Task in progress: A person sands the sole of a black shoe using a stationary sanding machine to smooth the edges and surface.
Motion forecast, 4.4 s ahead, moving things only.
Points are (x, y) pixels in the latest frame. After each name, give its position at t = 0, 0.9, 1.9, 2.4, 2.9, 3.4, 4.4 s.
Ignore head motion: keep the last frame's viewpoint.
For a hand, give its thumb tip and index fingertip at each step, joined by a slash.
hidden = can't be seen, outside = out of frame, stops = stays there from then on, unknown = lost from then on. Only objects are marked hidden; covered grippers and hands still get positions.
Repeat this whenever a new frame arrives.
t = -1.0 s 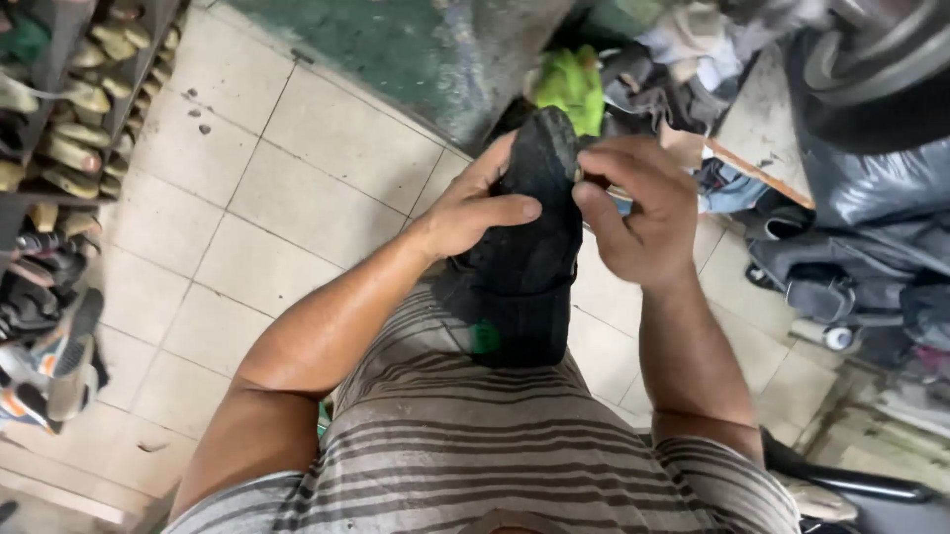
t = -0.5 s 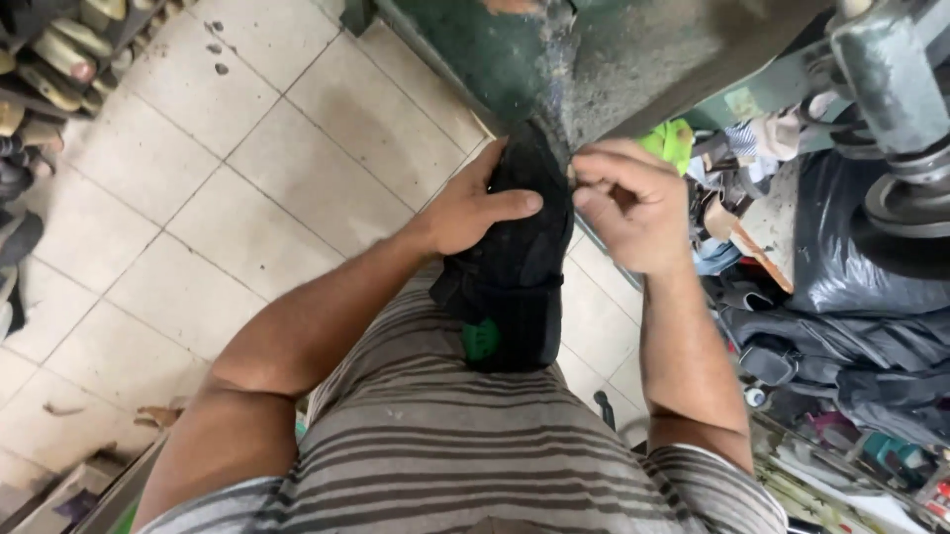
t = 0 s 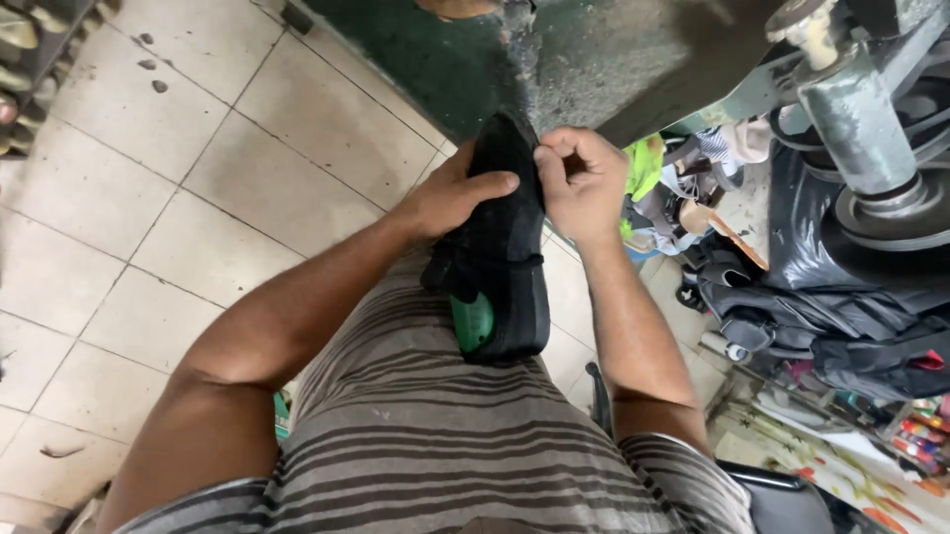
black shoe with green last inside: (497, 240) (573, 39) (586, 28) (586, 29) (574, 43) (588, 37) (580, 50)
left hand: (533, 175)/(501, 140) outside/(649, 7) outside outside outside/(656, 12) outside outside/(677, 2)
right hand: (537, 146)/(544, 142) (661, 31)/outside (678, 11)/outside (669, 20)/outside (637, 59)/(673, 11) (672, 31)/outside (607, 84)/(686, 11)

